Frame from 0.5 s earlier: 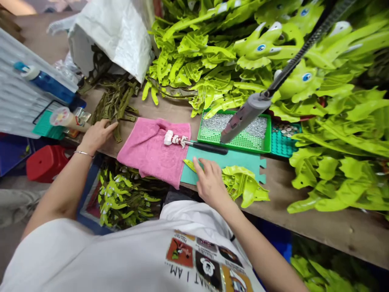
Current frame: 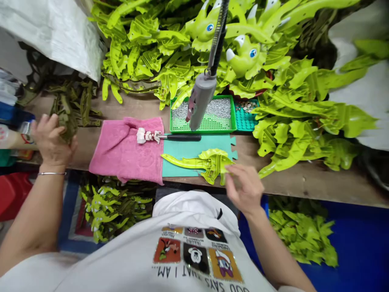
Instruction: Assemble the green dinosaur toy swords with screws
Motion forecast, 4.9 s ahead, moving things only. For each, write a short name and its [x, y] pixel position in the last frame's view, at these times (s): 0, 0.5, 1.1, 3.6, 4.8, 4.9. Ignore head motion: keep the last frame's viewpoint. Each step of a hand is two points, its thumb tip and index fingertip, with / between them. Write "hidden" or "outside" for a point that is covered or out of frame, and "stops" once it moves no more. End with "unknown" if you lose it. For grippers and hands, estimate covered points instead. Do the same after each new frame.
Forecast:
lime green dinosaur sword half: [210, 163] [217, 161] [216, 161] [168, 77] stops
dark olive plastic strip: [64, 115] [161, 153] [167, 153] [131, 74] stops
left hand: [83, 136]/[70, 125] [192, 167]/[202, 156] [197, 167]/[204, 153] [73, 146]/[54, 142] [77, 147]/[85, 142] [79, 148]/[87, 141]
right hand: [226, 174]/[222, 167] [211, 178]/[210, 178] [214, 173]/[211, 161] unknown

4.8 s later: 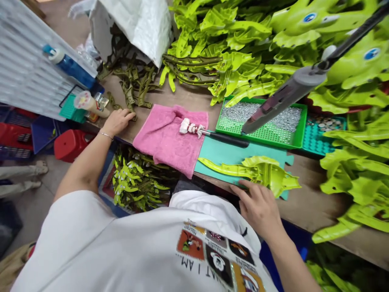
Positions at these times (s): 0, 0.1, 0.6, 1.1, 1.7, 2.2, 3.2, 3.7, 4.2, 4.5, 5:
lime green dinosaur sword half: [260, 172] [260, 172] [260, 172] [261, 172] [270, 172] [273, 170] [229, 57] [231, 53] [244, 49] stops
dark olive plastic strip: [129, 93] [129, 93] [132, 106] [137, 98] [206, 159] [213, 156] [184, 59] [187, 50] [201, 44] stops
lime green dinosaur sword half: hidden hidden hidden hidden hidden hidden outside outside [263, 174] [254, 172] [261, 171]
dark olive plastic strip: hidden hidden hidden hidden hidden hidden hidden hidden [138, 98] [125, 97] [198, 158]
left hand: [128, 120]/[135, 118] [130, 121]/[136, 117] [142, 116]/[141, 107] [143, 108]/[141, 101] [249, 178]/[257, 161] [254, 174]/[263, 157] [193, 78]/[199, 55] [201, 65]/[212, 48] [144, 112]/[143, 111] [137, 102]/[133, 83] [236, 173]/[250, 161]
right hand: [244, 194]/[233, 187] [240, 192]/[234, 188] [248, 188]/[244, 186] [272, 190]/[272, 189] [277, 189]/[278, 176] [270, 187]/[269, 170] outside [295, 183]/[295, 160] [237, 176]/[224, 157] [287, 187]/[284, 171] [268, 185]/[259, 172]

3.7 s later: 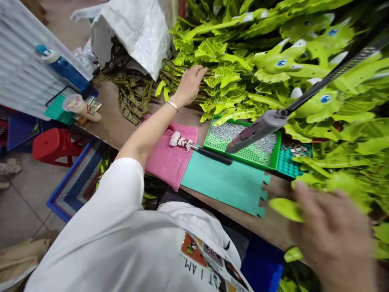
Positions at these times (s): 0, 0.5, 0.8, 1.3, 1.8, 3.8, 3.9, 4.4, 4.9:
lime green dinosaur sword half: [220, 81] [230, 80] [230, 80] [230, 80] [230, 80] hidden hidden hidden hidden
dark olive plastic strip: [182, 71] [195, 69] [195, 69] [195, 69] [195, 69] hidden hidden hidden hidden
lime green dinosaur sword half: [340, 199] [242, 194] [235, 190] [241, 189] [243, 188] [228, 68] stops
dark olive plastic strip: hidden [132, 106] [118, 105] [184, 172] [187, 172] [190, 59] stops
lime green dinosaur sword half: hidden hidden hidden hidden hidden hidden [269, 195] [236, 186] [243, 187]
dark olive plastic strip: hidden hidden hidden hidden hidden [134, 96] [136, 96] [153, 131] [187, 168]
left hand: [194, 86]/[205, 73] [137, 122]/[136, 120] [130, 113]/[128, 95] [219, 189]/[232, 179] [221, 190]/[231, 178] [140, 99]/[137, 102] [138, 98]/[136, 98] [183, 147]/[183, 119] [226, 186]/[236, 172]
right hand: [267, 205]/[266, 186] [219, 194]/[208, 175] [262, 207]/[259, 193] [246, 204]/[239, 192] [233, 201]/[236, 189] unknown

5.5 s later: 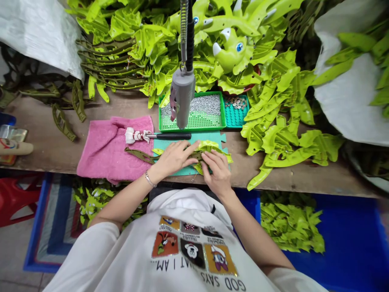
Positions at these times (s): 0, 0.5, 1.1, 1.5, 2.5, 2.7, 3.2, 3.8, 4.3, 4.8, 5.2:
lime green dinosaur sword half: [205, 153] [203, 153] [205, 152] [204, 153] [138, 31] [145, 28] stops
dark olive plastic strip: [158, 160] [157, 159] [158, 158] [158, 156] [81, 37] [101, 34] [105, 35] stops
lime green dinosaur sword half: hidden hidden hidden hidden hidden hidden hidden [214, 162] [206, 160] stops
dark olive plastic strip: hidden hidden hidden hidden hidden hidden hidden [48, 112] [99, 147] [157, 160] [161, 158]
left hand: [195, 163]/[196, 145] [178, 166]/[184, 153] [188, 161]/[196, 148] [189, 161]/[196, 147] [115, 40]/[107, 21] [137, 25]/[122, 11] [63, 118]/[66, 107] [68, 130]/[69, 127] [141, 147]/[140, 129] [198, 165]/[204, 154] [200, 166]/[207, 152]
right hand: [204, 163]/[200, 154] [202, 162]/[196, 155] [203, 164]/[195, 154] [201, 165]/[195, 155] [214, 176]/[209, 167] [258, 165]/[247, 154] unknown

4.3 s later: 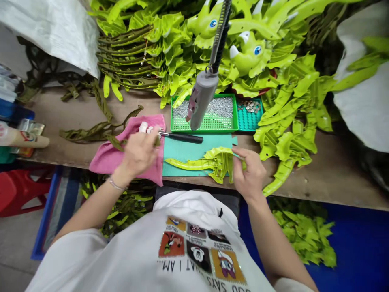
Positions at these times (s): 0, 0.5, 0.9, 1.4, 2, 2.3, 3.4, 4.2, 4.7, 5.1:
lime green dinosaur sword half: [218, 162] [220, 161] [219, 160] [224, 161] [224, 161] [221, 173] [166, 13] stops
dark olive plastic strip: [119, 143] [169, 159] [173, 157] [174, 156] [173, 159] [157, 148] [127, 26] stops
lime green dinosaur sword half: hidden hidden hidden [290, 160] [290, 160] [290, 160] [261, 159] [211, 157] [214, 156] [212, 154]
dark olive plastic strip: [85, 135] [85, 135] [85, 135] [85, 135] [85, 135] [85, 135] [85, 135] [88, 144] [110, 147] [174, 165]
left hand: [155, 145]/[156, 128] [209, 167]/[217, 155] [212, 168]/[219, 154] [215, 165]/[219, 150] [204, 168]/[213, 152] [179, 167]/[201, 162] [111, 86]/[122, 84] [90, 149]/[94, 140] [119, 146]/[96, 128] [180, 165]/[165, 149]
right hand: [235, 159]/[229, 152] [232, 162]/[226, 158] [222, 166]/[218, 159] [220, 167]/[215, 160] [222, 169]/[216, 161] [285, 167]/[274, 154] [220, 169]/[208, 151] [236, 164]/[229, 153] [203, 172]/[197, 170] [224, 168]/[227, 162]

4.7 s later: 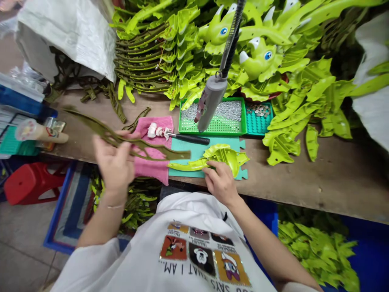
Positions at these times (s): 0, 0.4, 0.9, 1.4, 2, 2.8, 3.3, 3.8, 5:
lime green dinosaur sword half: [220, 157] [218, 156] [223, 155] [222, 154] [214, 162] [179, 7] stops
dark olive plastic strip: [125, 142] [181, 163] [172, 161] [172, 163] [166, 163] [130, 9] [140, 21] stops
dark olive plastic strip: [131, 126] [131, 126] [131, 126] [131, 126] [131, 126] [131, 126] [131, 126] [120, 130] [91, 97]
left hand: [131, 143]/[111, 125] [185, 165]/[172, 148] [207, 167]/[210, 155] [205, 167]/[209, 155] [197, 171]/[203, 157] [158, 22]/outside [119, 99]/[122, 99] [124, 139]/[125, 137] [105, 103]/[95, 107]
right hand: [209, 173]/[202, 171] [230, 171]/[233, 165] [228, 168]/[224, 161] [218, 167]/[214, 154] [219, 177]/[214, 163] [253, 171]/[252, 160] [244, 168]/[241, 160] [258, 166]/[254, 161] [320, 104]/[307, 100]

